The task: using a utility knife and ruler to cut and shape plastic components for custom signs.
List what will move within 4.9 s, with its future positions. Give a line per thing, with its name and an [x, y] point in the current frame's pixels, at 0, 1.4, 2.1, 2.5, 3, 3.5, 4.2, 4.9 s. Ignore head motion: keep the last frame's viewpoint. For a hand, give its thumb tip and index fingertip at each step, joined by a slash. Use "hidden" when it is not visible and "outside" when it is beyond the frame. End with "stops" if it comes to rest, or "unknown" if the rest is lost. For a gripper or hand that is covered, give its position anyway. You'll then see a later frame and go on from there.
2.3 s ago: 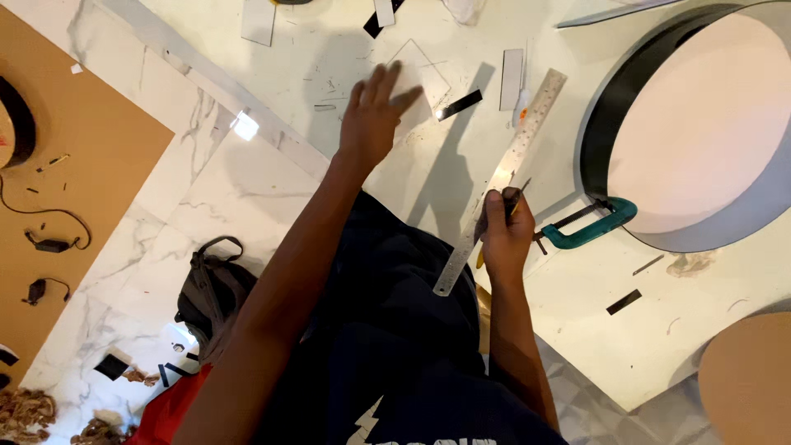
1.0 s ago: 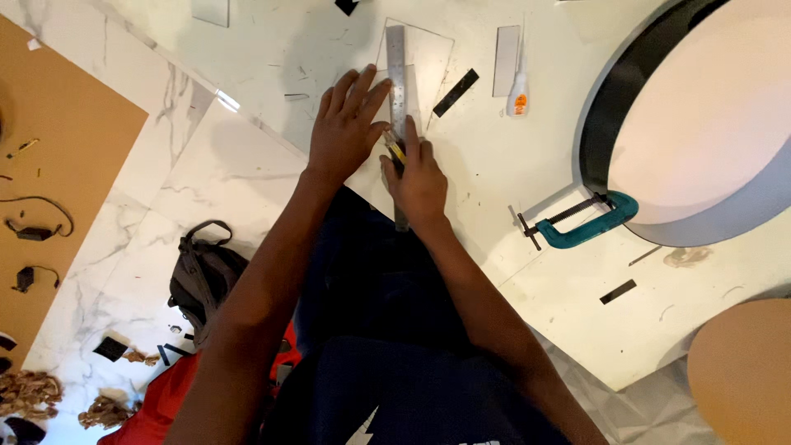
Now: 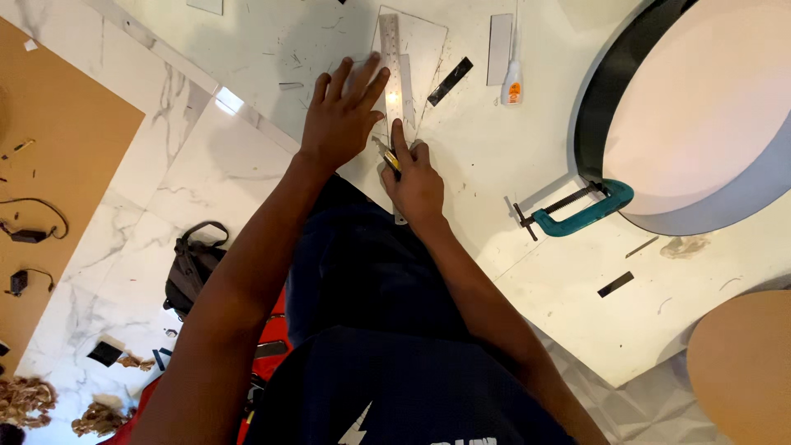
yellow and black utility knife: [393, 162] [395, 159] [398, 171] [421, 162] [429, 157] [408, 178] [409, 178] [430, 136]
right hand: [384, 169]/[397, 124] [390, 166]/[404, 129] [390, 175]/[406, 138] [412, 162]/[428, 123] [423, 156]/[431, 119] [391, 182]/[412, 160] [393, 182]/[411, 161] [424, 155]/[422, 129]

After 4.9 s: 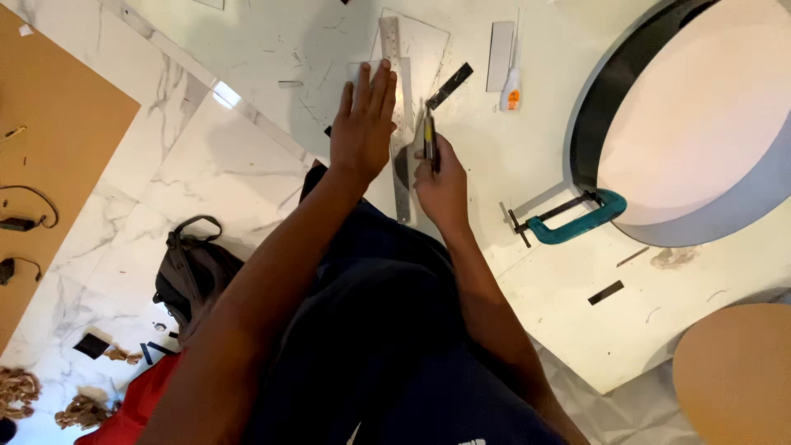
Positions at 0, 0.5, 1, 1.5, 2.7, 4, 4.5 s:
yellow and black utility knife: [430, 138] [406, 94] [406, 86] [403, 85] [426, 133] [405, 87] [406, 86]
right hand: [424, 157]/[423, 132] [408, 117]/[417, 77] [396, 116]/[415, 74] [396, 126]/[415, 78] [427, 158]/[435, 119] [407, 113]/[415, 72] [396, 121]/[414, 78]

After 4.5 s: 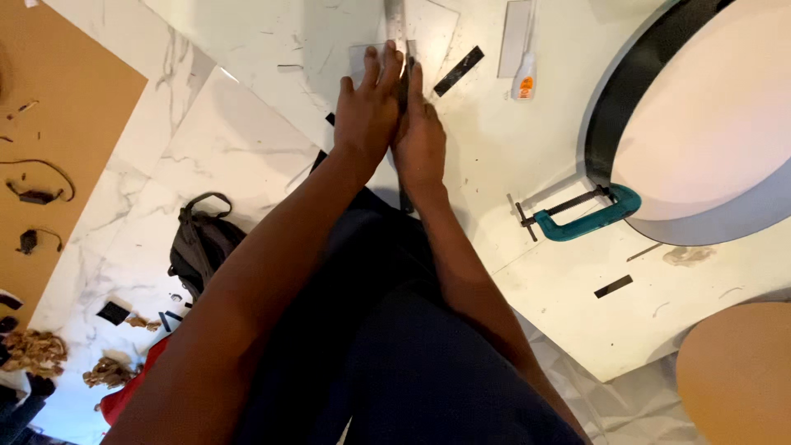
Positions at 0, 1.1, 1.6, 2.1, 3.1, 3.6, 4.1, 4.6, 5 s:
yellow and black utility knife: [409, 74] [422, 100] [406, 75] [408, 72] [434, 145] [407, 74] [407, 72] [408, 74] [406, 115]
left hand: [385, 103]/[398, 54] [394, 98]/[396, 52] [408, 95]/[394, 48] [396, 94]/[400, 52] [399, 114]/[396, 47] [402, 95]/[394, 48] [395, 97]/[395, 52] stops
right hand: [398, 111]/[418, 66] [425, 136]/[433, 94] [410, 102]/[419, 60] [397, 106]/[418, 59] [433, 160]/[442, 125] [412, 101]/[420, 56] [408, 96]/[419, 58] [402, 98]/[418, 57] [403, 136]/[419, 95]

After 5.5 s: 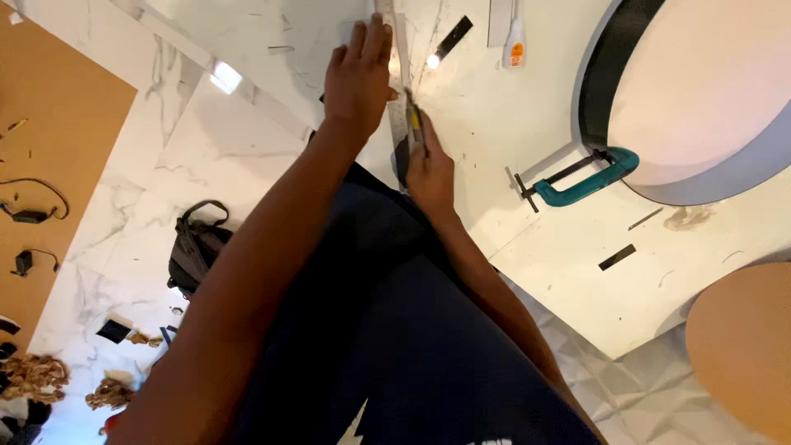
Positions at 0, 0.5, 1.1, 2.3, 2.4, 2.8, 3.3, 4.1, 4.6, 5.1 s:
steel ruler: [395, 84] [384, 142] [460, 139] [414, 389] stops
yellow and black utility knife: [415, 125] [405, 147] [449, 143] [473, 312] [473, 312] [473, 312] [473, 312] [473, 312] [473, 312] [445, 158]
white plastic piece with curved edge: [374, 49] [371, 70] [356, 67] [425, 157] [430, 172] [509, 272] [553, 243] [497, 121] [430, 24] hidden
left hand: [392, 95]/[385, 27] [378, 100]/[382, 34] [365, 103]/[333, 24] [420, 121]/[415, 131] [414, 129]/[417, 155] [448, 254]/[479, 209] [337, 253]/[483, 199] [405, 183]/[425, 82] [352, 64]/[347, 190] unknown
right hand: [420, 148]/[423, 110] [394, 129]/[433, 82] [436, 127]/[457, 86] [451, 148]/[447, 179] [466, 165]/[457, 192] [541, 264]/[509, 264] [532, 253]/[540, 259] [462, 181]/[468, 164] [475, 128]/[464, 111] [440, 142]/[459, 120]

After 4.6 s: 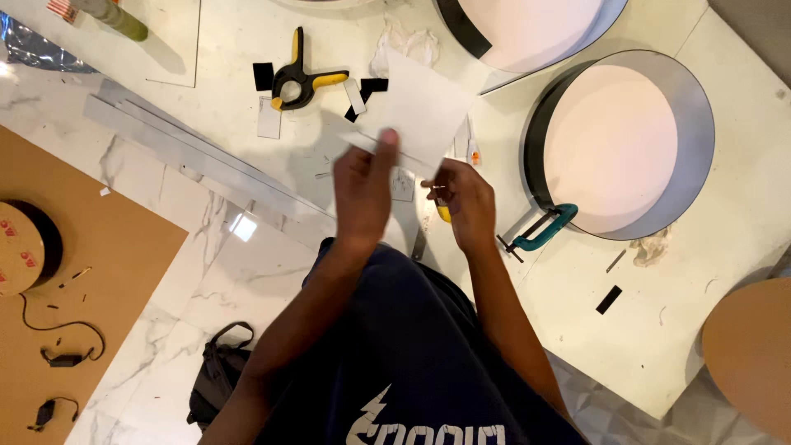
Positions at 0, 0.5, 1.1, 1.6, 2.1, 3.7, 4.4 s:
yellow and black utility knife: [441, 206] [439, 209] [534, 253] [455, 263] [437, 280] [478, 212] [444, 208]
white plastic piece with curved edge: [418, 114] [449, 118] [484, 122] [442, 127] [128, 106] hidden [404, 91]
left hand: [391, 131]/[392, 187] [396, 119]/[408, 165] [431, 129]/[413, 196] [393, 138]/[392, 195] [271, 267]/[86, 142] [281, 14]/[266, 72] [403, 129]/[402, 133]
right hand: [451, 177]/[443, 171] [436, 216]/[445, 198] [513, 265]/[524, 229] [470, 261]/[471, 227] [457, 264]/[451, 238] [478, 225]/[474, 219] [445, 209]/[463, 195]

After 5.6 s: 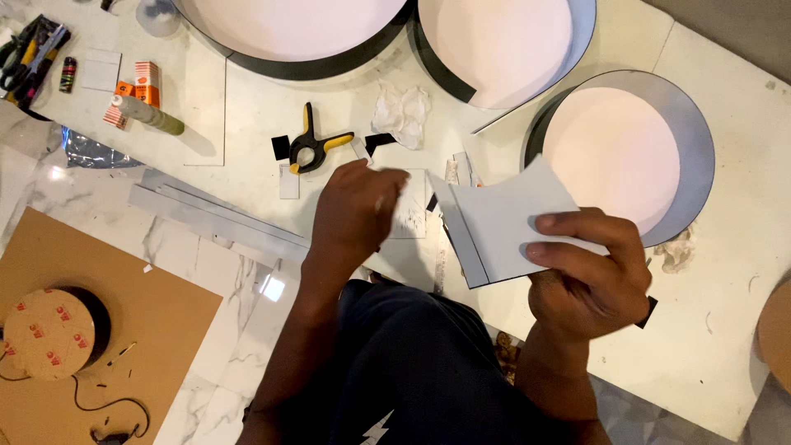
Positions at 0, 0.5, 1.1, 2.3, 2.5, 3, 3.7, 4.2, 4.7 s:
white plastic piece with curved edge: [507, 225] [502, 209] [595, 208] [619, 206] [607, 214] [605, 207] [512, 148] [457, 222] [476, 175]
left hand: [399, 186]/[408, 177] [463, 237]/[462, 235] [535, 223]/[540, 219] [553, 229]/[565, 225] [557, 236]/[558, 230] [548, 231]/[551, 225] [465, 188]/[466, 166] [432, 196]/[430, 190] [404, 208]/[440, 166]
right hand: [540, 233]/[534, 251] [536, 216]/[528, 233] [567, 215]/[577, 221] [595, 228]/[580, 235] [586, 219]/[578, 241] [578, 217]/[571, 235] [480, 223]/[489, 196] [563, 197]/[555, 181] [517, 203]/[520, 197]

